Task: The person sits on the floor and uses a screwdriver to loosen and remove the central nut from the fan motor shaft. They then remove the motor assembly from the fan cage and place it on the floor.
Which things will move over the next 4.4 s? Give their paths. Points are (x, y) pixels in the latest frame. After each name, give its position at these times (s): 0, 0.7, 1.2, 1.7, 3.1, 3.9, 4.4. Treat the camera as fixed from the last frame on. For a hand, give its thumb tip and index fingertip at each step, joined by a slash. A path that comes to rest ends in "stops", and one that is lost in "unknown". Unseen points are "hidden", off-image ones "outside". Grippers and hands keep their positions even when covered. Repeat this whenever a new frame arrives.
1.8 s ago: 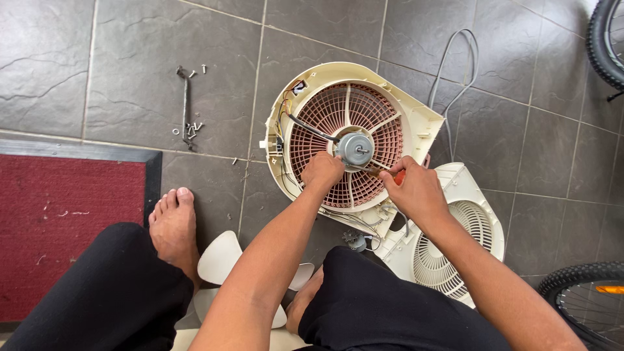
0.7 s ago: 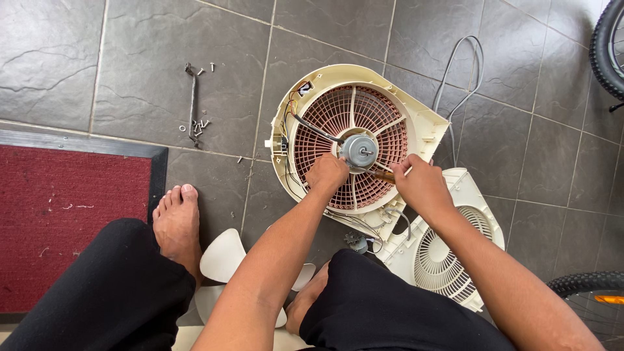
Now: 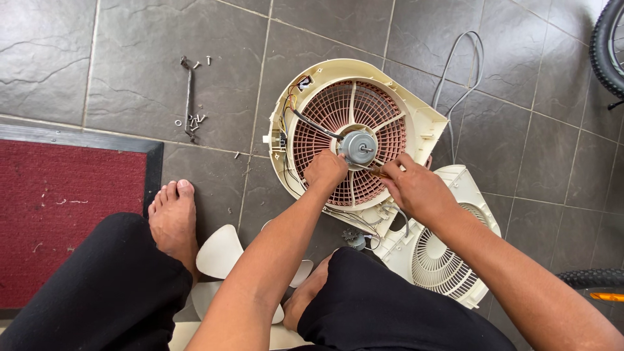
right hand: (386, 183)/(387, 173) (396, 183)/(392, 168) (400, 186)/(377, 164) (374, 174)/(385, 169) (366, 176)/(365, 167) (393, 181)/(379, 169) (387, 180)/(397, 145)

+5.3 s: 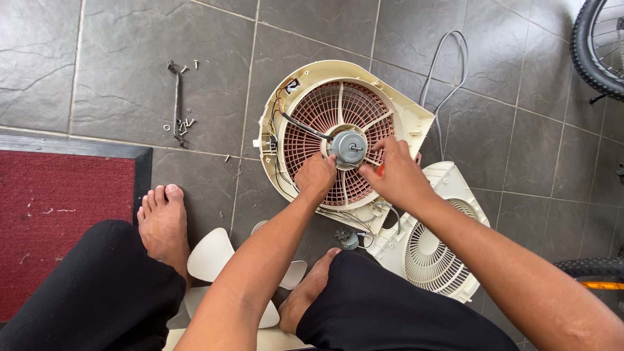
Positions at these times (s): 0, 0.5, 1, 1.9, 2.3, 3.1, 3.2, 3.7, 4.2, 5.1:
orange-handled screwdriver: (374, 167) hidden hidden hidden hidden (371, 183) (371, 178) (376, 174) stops
left hand: (333, 157)/(324, 163) (366, 190)/(362, 164) (349, 181)/(345, 154) (359, 180)/(366, 162) (360, 180)/(365, 166) (365, 188)/(372, 174) (367, 187)/(375, 167) (370, 182)/(372, 151) (370, 179)/(374, 162) (368, 176)/(374, 163)
right hand: (363, 169)/(379, 148) (364, 179)/(366, 166) (363, 172)/(369, 166) (363, 179)/(373, 166) (365, 182)/(367, 159) (366, 189)/(372, 163) (368, 186)/(378, 161) (369, 176)/(381, 150) (373, 161)/(388, 168) (382, 189)/(383, 163)

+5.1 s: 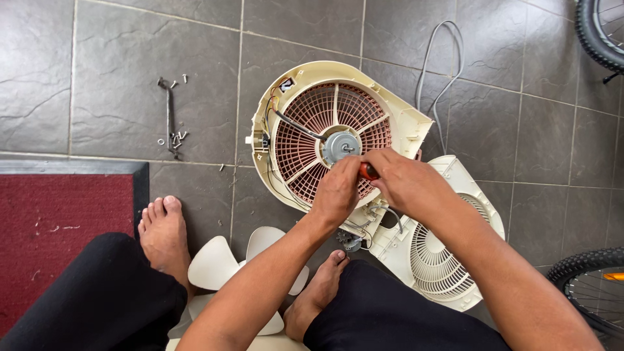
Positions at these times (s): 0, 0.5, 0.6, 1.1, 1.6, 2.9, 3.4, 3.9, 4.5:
orange-handled screwdriver: (366, 171) (365, 170) (369, 173) (366, 172) (362, 164) (364, 168) (359, 164) (352, 168) (357, 172)
left hand: (358, 173)/(363, 160) (359, 175)/(364, 159) (362, 178)/(368, 162) (353, 180)/(362, 163) (355, 173)/(361, 159) (356, 175)/(361, 161) (347, 173)/(355, 154) (344, 178)/(348, 163) (345, 177)/(351, 161)
right hand: (371, 187)/(370, 161) (354, 190)/(363, 154) (361, 189)/(372, 161) (363, 189)/(373, 164) (356, 188)/(366, 145) (360, 184)/(374, 164) (348, 183)/(357, 153) (336, 185)/(361, 156) (355, 186)/(360, 160)

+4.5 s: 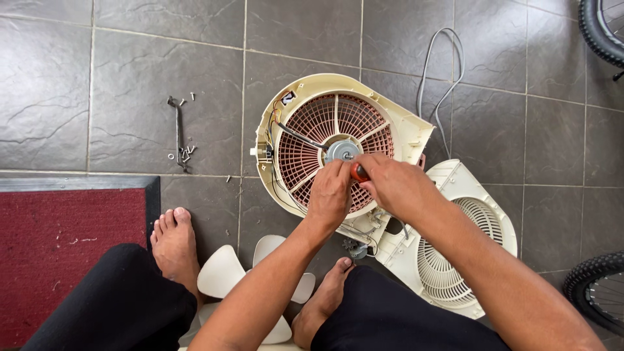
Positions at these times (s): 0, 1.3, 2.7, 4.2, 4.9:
left hand: (347, 177)/(352, 161) (340, 172)/(348, 155) (355, 170)/(362, 168) (351, 163)/(361, 163) (346, 162)/(353, 159)
right hand: (356, 185)/(361, 160) (357, 181)/(370, 162) (353, 174)/(379, 166) (345, 174)/(365, 160) (343, 173)/(372, 163)

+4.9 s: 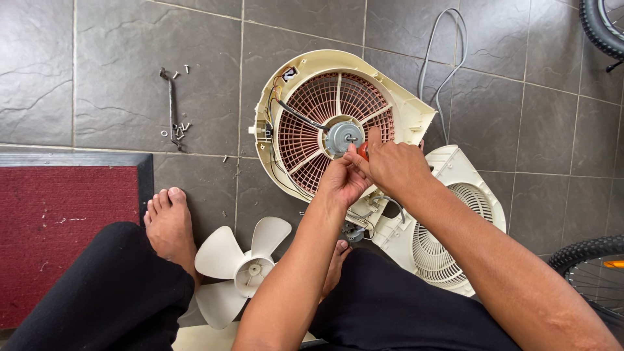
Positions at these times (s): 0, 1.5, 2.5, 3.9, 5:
orange-handled screwdriver: (362, 151) (353, 164) (352, 156) (362, 152) (359, 156)
right hand: (350, 158)/(380, 149) (347, 176)/(353, 156) (343, 165)/(357, 147) (351, 158)/(373, 145) (351, 165)/(366, 148)

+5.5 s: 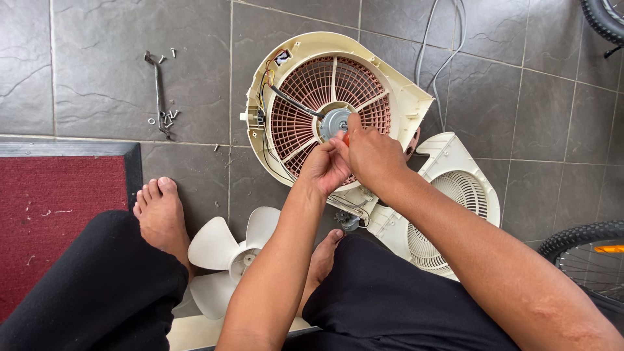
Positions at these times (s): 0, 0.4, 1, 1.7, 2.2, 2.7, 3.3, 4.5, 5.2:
orange-handled screwdriver: (346, 140) (355, 139) (352, 142) (355, 136) (358, 136) (350, 139) (348, 144) (344, 145) (350, 145)
left hand: (338, 129)/(348, 131) (343, 140)/(354, 136) (339, 141)/(347, 137) (342, 126)/(351, 131) (301, 140)/(304, 136) (314, 146)/(300, 131) (303, 147)/(306, 144) (307, 149)/(306, 148) (309, 152)/(308, 149)
right hand: (335, 143)/(356, 132) (351, 164)/(347, 139) (340, 151)/(361, 132) (348, 148)/(360, 126) (351, 146)/(366, 127) (361, 157)/(353, 144) (346, 148)/(358, 138) (347, 153)/(350, 141) (372, 166)/(354, 152)

